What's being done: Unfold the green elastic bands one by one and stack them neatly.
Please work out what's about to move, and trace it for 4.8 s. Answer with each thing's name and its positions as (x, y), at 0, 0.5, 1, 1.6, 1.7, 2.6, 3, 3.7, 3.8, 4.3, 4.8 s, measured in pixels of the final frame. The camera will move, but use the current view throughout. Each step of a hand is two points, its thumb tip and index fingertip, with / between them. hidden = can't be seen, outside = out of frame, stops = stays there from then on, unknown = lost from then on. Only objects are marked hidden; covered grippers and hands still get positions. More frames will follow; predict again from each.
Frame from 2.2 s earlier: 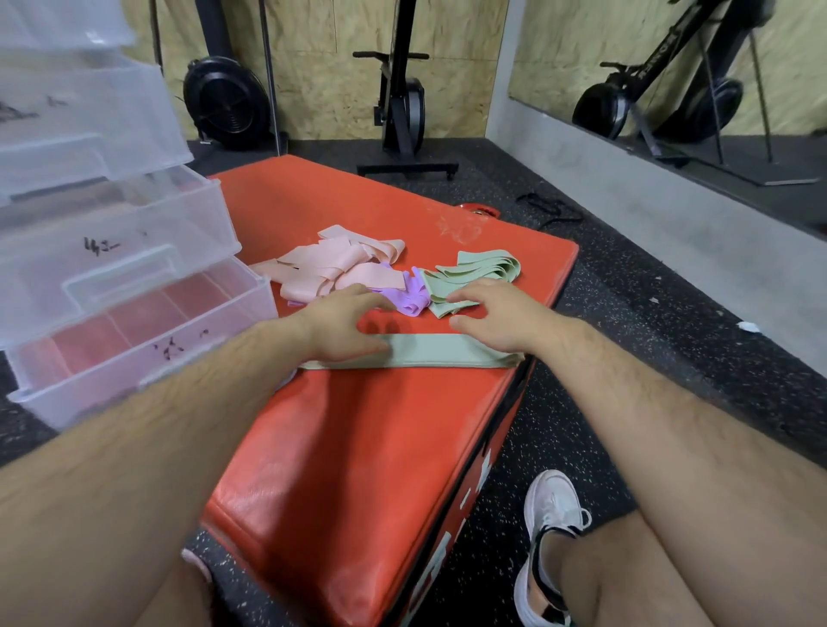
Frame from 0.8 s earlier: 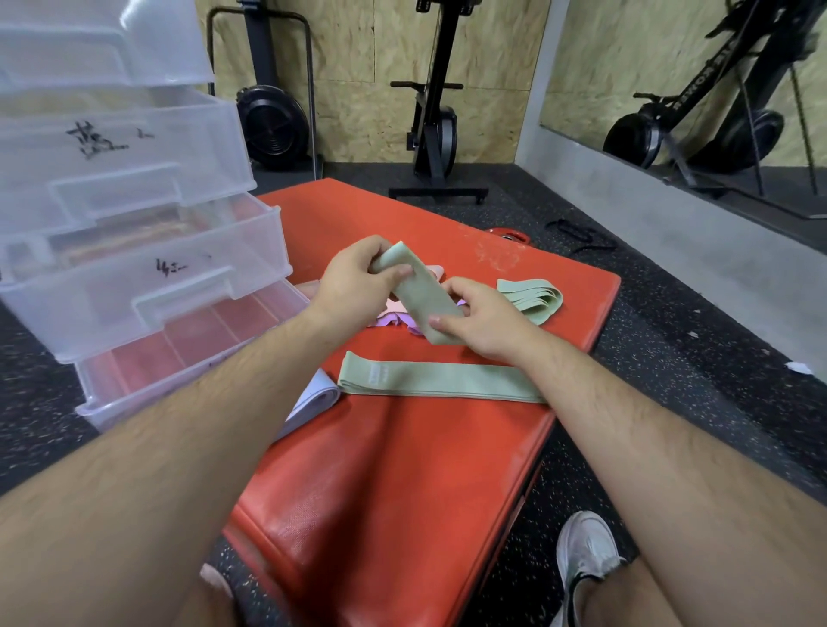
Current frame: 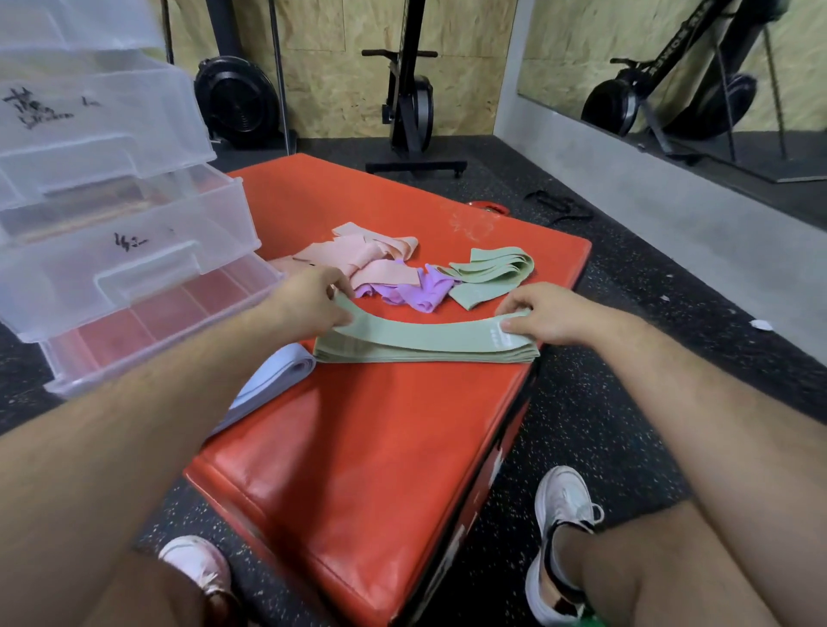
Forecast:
green elastic band: (495, 269) (495, 269) (495, 269) (441, 285) (441, 288) (418, 266) (421, 325) (429, 346) (429, 345) (427, 334) (427, 334)
green elastic band: hidden hidden hidden hidden hidden hidden (494, 273) (494, 273) (494, 273) (490, 266) (422, 273)
left hand: (349, 317)/(353, 298) (382, 370)/(389, 330) (417, 340)/(413, 319) (432, 288)/(440, 271) (428, 284)/(432, 283) (325, 254)/(333, 249) (339, 324)/(331, 310) (365, 361)/(375, 327) (370, 366)/(376, 330) (442, 317)/(440, 299) (425, 250)/(416, 251)
right hand: (501, 325)/(498, 321) (477, 370)/(461, 330) (471, 320)/(467, 319) (452, 284)/(444, 279) (443, 282)/(440, 270) (503, 282)/(510, 278) (503, 329)/(507, 316) (493, 365)/(483, 333) (479, 355)/(481, 331) (458, 293)/(479, 319) (423, 294)/(411, 300)

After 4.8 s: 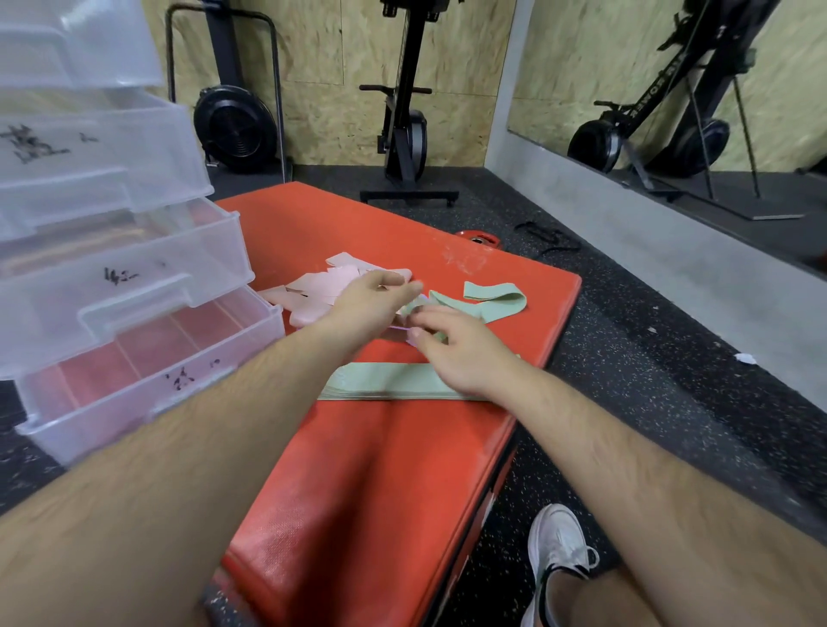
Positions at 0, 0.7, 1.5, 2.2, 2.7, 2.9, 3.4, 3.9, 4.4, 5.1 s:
green elastic band: (416, 310) (383, 309) (420, 379) (436, 378) (436, 378) (436, 378) (436, 378) (436, 378) hidden hidden
green elastic band: (498, 303) (498, 303) (498, 303) (498, 303) (476, 307) (450, 312) (397, 317) (412, 294) (416, 376) (452, 374)
stack of green elastic bands: (413, 387) (413, 387) (413, 387) (413, 387) (413, 387) (413, 387) (413, 387) (413, 387) (413, 387) (450, 391)
left hand: (419, 287)/(410, 286) (311, 271)/(313, 265) (372, 393)/(369, 357) (434, 348)/(432, 340) (451, 316)/(454, 305) (461, 271)/(456, 288) (362, 280)/(371, 275) (328, 257)/(327, 252) (325, 355)/(331, 343) (418, 398)/(425, 353)
right hand: (417, 331)/(405, 336) (449, 332)/(456, 330) (480, 397)/(472, 355) (444, 342)/(440, 345) (493, 306)/(488, 302) (457, 307)/(457, 301) (416, 326)/(423, 315) (474, 299)/(489, 298) (476, 364)/(486, 364) (523, 364)/(524, 358)

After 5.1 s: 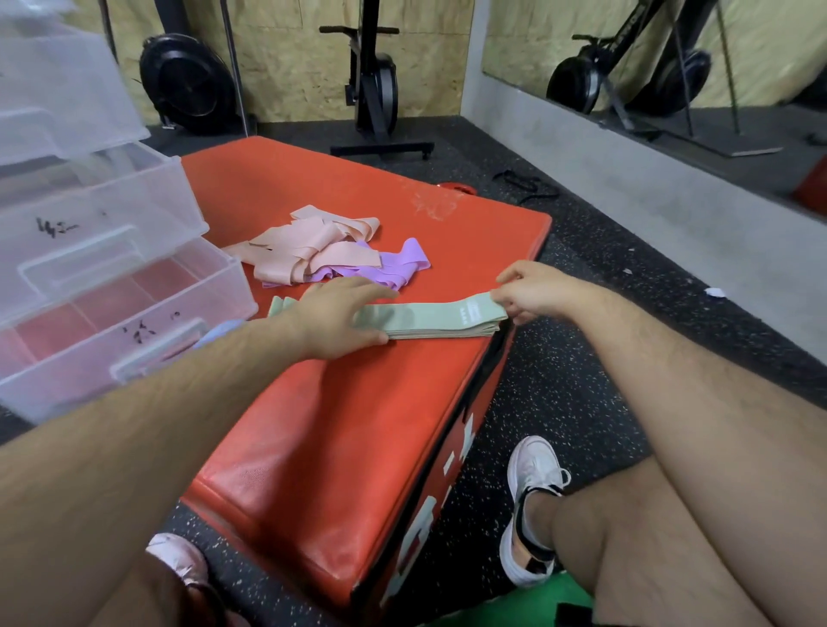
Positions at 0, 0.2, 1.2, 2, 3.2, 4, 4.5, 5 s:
stack of green elastic bands: (411, 322) (417, 321) (418, 316) (370, 321) (364, 303) (391, 311) (294, 268) (283, 253)
pile of pink elastic bands: (310, 246) (310, 246) (310, 246) (310, 246) (310, 246) (310, 246) (310, 246) (325, 213)
left hand: (387, 337)/(392, 295) (399, 334)/(401, 318) (380, 313)/(382, 295) (355, 335)/(338, 276) (383, 324)/(374, 270) (391, 322)/(393, 302) (304, 270)/(297, 249) (296, 254)/(281, 237)
right hand: (489, 299)/(491, 295) (483, 315)/(488, 318) (477, 275)/(488, 276) (385, 307)/(374, 309) (400, 303)/(381, 264) (421, 308)/(426, 269) (366, 237)/(357, 225) (315, 248)/(343, 238)

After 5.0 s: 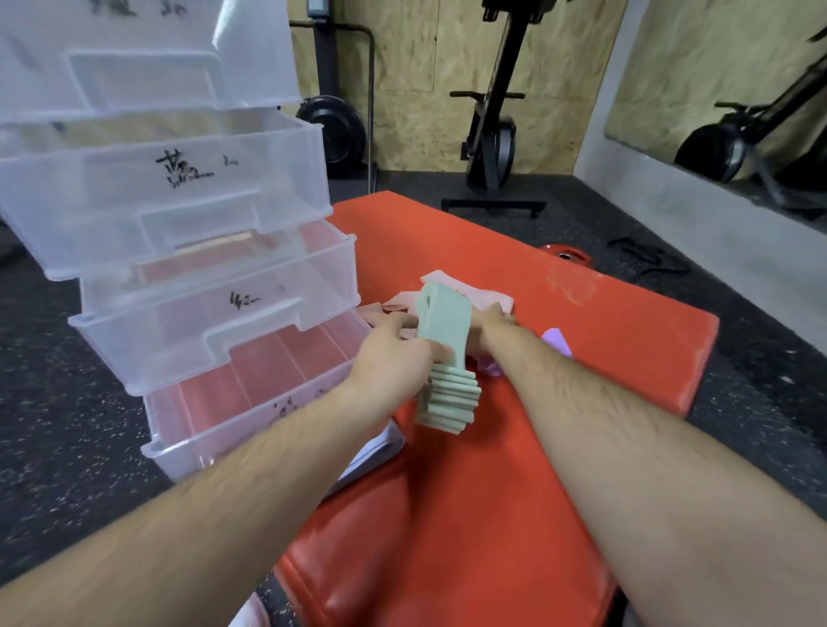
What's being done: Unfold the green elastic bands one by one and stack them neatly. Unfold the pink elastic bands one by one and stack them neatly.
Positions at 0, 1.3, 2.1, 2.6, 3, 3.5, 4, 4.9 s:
stack of green elastic bands: (446, 356) (479, 349) (433, 371) (435, 364) (439, 366) stops
pile of pink elastic bands: (476, 300) (575, 340) stops
pile of purple elastic bands: (517, 352) (636, 408) stops
pink elastic band: hidden hidden hidden hidden hidden hidden (592, 369) (571, 325)
left hand: (446, 347)/(430, 322) (464, 318)/(455, 328) (406, 341)/(416, 322) (410, 357)/(418, 347) (417, 364)/(425, 344) (533, 393)/(537, 359) (565, 412)/(572, 392) (560, 312)/(572, 310)
right hand: (446, 324)/(472, 313) (459, 317)/(448, 323) (417, 339)/(434, 333) (443, 339)/(426, 339) (447, 352)/(429, 343) (596, 388)/(591, 374) (606, 403)/(610, 383) (564, 331)/(565, 317)

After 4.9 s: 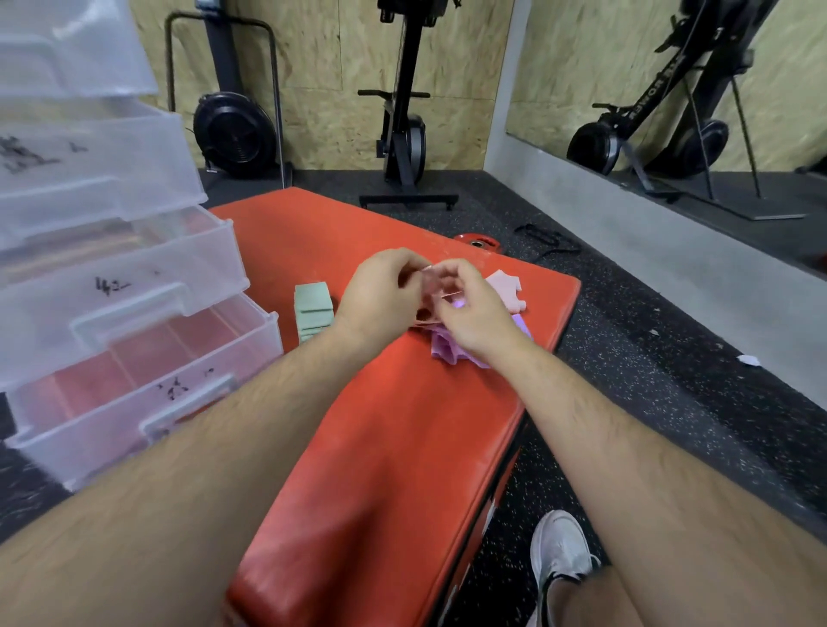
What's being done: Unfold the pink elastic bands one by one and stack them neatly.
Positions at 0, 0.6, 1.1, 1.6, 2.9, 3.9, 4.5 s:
pink elastic band: (430, 284) (356, 261) (377, 297) (397, 428) (410, 433) stops
pink elastic band: hidden hidden hidden hidden (434, 250) (405, 294) (378, 304)
left hand: (420, 274)/(431, 272) (293, 236)/(307, 224) (282, 269)/(292, 253) (292, 421)/(310, 410) (408, 282)/(390, 238) (382, 233)/(385, 258) (319, 249)/(324, 262)
right hand: (431, 293)/(427, 279) (406, 282)/(397, 277) (426, 296)/(445, 303) (475, 408)/(467, 393) (447, 226)/(445, 245) (408, 243)/(401, 251) (400, 346)/(406, 333)

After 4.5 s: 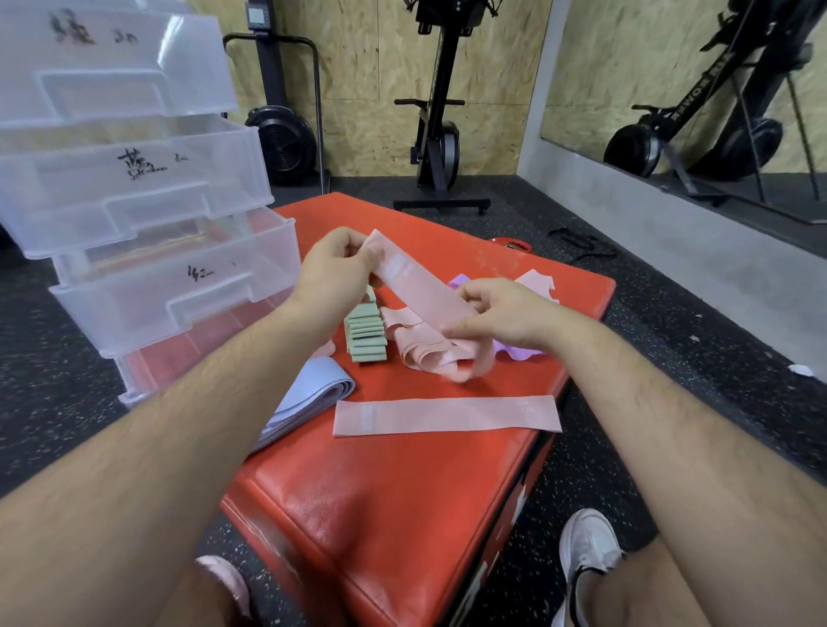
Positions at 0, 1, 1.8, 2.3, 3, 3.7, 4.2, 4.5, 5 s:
pink elastic band: (447, 415) (447, 415) (467, 404) hidden hidden hidden hidden hidden hidden
pink elastic band: (424, 293) (447, 413) (472, 401) (447, 407) stops
pink elastic band: hidden hidden hidden hidden (475, 267) (443, 306) (405, 273) (415, 285) (447, 354)
left hand: (374, 243)/(378, 255) (332, 407)/(344, 399) (406, 422)/(411, 409) (445, 367)/(437, 357) (459, 291)/(450, 297) (438, 261)/(425, 270) (362, 202)/(359, 217) (324, 237)/(318, 246) (337, 344)/(340, 341)
right hand: (443, 332)/(448, 321) (528, 399)/(533, 386) (548, 391)/(549, 373) (489, 359)/(483, 350) (484, 252)/(480, 243) (443, 291)/(443, 267) (433, 329)/(432, 319) (472, 301)/(492, 320) (541, 343)/(538, 333)

